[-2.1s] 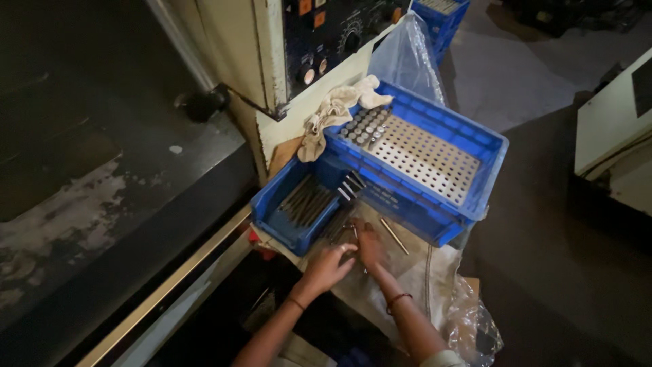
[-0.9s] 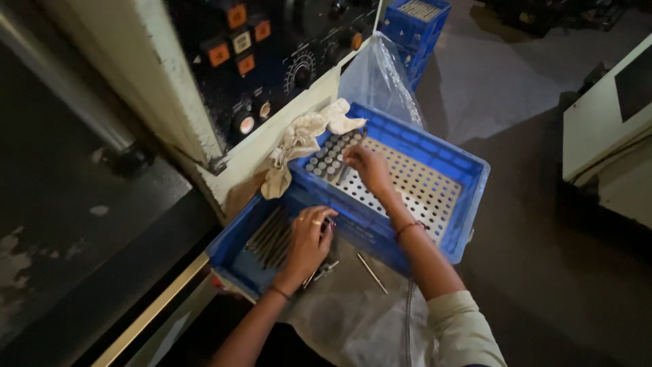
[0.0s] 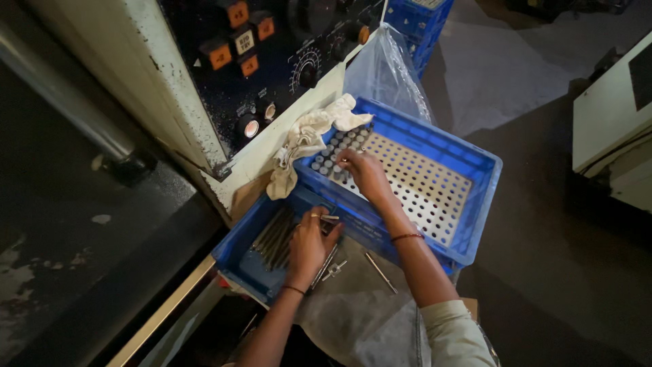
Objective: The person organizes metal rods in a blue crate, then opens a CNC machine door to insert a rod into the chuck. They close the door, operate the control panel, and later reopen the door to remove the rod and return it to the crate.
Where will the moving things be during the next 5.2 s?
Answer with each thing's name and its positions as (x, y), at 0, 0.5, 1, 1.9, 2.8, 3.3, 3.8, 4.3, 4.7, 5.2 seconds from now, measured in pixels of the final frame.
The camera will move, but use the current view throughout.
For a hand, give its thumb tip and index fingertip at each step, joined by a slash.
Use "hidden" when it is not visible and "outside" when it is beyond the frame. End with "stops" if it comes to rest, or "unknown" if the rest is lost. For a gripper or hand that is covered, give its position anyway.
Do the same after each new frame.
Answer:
shiny machined metal rod: (343, 170) (349, 166) (350, 169) (360, 156) stops
shiny machined metal rod: (381, 272) (381, 272) (381, 272) (380, 192) (345, 168) (342, 175) (353, 167) stops
steel T-handle chuck key: (329, 269) (329, 269) (329, 269) (329, 269) (329, 269) (329, 269) (329, 269) (341, 285) (352, 300) (353, 298)
left hand: (340, 225)/(324, 212) (339, 225)/(331, 211) (337, 231)/(329, 217) (339, 229)/(328, 211) (338, 227)/(328, 211) (338, 228)/(328, 210) (338, 226)/(326, 209) (327, 298)/(331, 284) (316, 297)/(317, 284) (321, 299)/(322, 287)
right hand: (341, 163)/(341, 159) (347, 165)/(350, 156) (348, 168)/(350, 164) (380, 202)/(377, 198) (341, 173)/(345, 163) (339, 176)/(338, 173) (358, 193)/(362, 190) (335, 289)/(333, 272) (352, 303)/(350, 288) (363, 276)/(367, 266)

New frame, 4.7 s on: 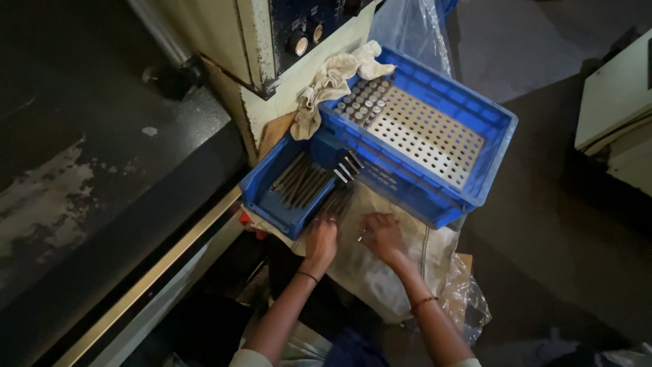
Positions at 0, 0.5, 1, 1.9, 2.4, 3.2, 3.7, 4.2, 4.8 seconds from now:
steel T-handle chuck key: (365, 233) (370, 225) (365, 230) (376, 240) stops
dark unmachined metal rod: hidden hidden hidden hidden (353, 230) (355, 225) (359, 218) (355, 204) (355, 212)
left hand: (331, 231)/(333, 220) (337, 231)/(338, 221) (336, 229)/(339, 220) (334, 232)/(337, 221) (338, 244)/(341, 233) (326, 224)/(330, 211) (348, 232)/(349, 226) (343, 218)/(338, 201) (350, 156)/(352, 144)
right hand: (364, 237)/(363, 224) (378, 211)/(382, 202) (370, 216)/(370, 206) (388, 240)/(394, 240) (365, 218)/(364, 210) (352, 199)/(356, 194) (366, 186)/(363, 186) (375, 193)/(373, 189) (376, 123)/(371, 118)

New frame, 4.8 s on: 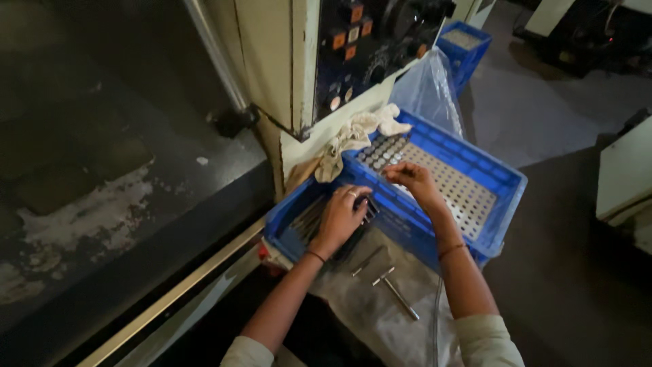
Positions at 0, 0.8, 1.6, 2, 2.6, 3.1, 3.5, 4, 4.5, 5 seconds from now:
left hand: (365, 203)/(367, 192) (384, 169)/(383, 161) (378, 164)/(376, 162) (367, 167)/(367, 167) (190, 97)/(178, 98) (190, 100)/(188, 70) (202, 109)/(192, 73) (214, 116)/(197, 78) stops
right hand: (390, 176)/(386, 171) (385, 170)/(386, 157) (385, 166)/(384, 153) (377, 167)/(374, 164) (248, 116)/(248, 66) (221, 81)/(228, 77) (224, 82)/(229, 76) (225, 81)/(229, 78) stops

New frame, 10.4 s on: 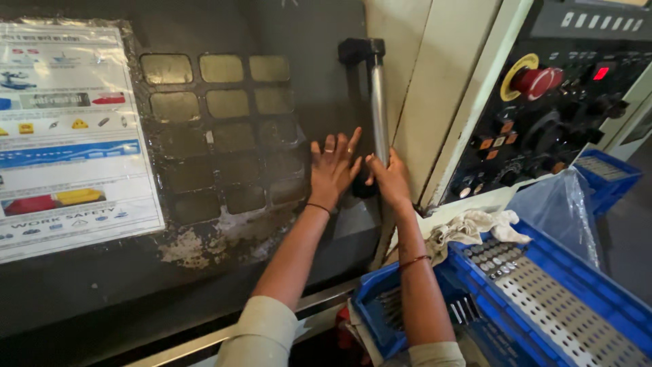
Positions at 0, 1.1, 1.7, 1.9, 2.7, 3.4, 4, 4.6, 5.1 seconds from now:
left hand: (359, 160)/(357, 128) (354, 193)/(355, 162) (349, 191)/(352, 160) (349, 192)/(352, 160) (346, 189)/(345, 172) (345, 191)/(344, 170) stops
right hand: (369, 157)/(372, 156) (366, 155)/(369, 154) (362, 153)/(367, 153) (363, 153)/(367, 153) (358, 151)/(362, 151) stops

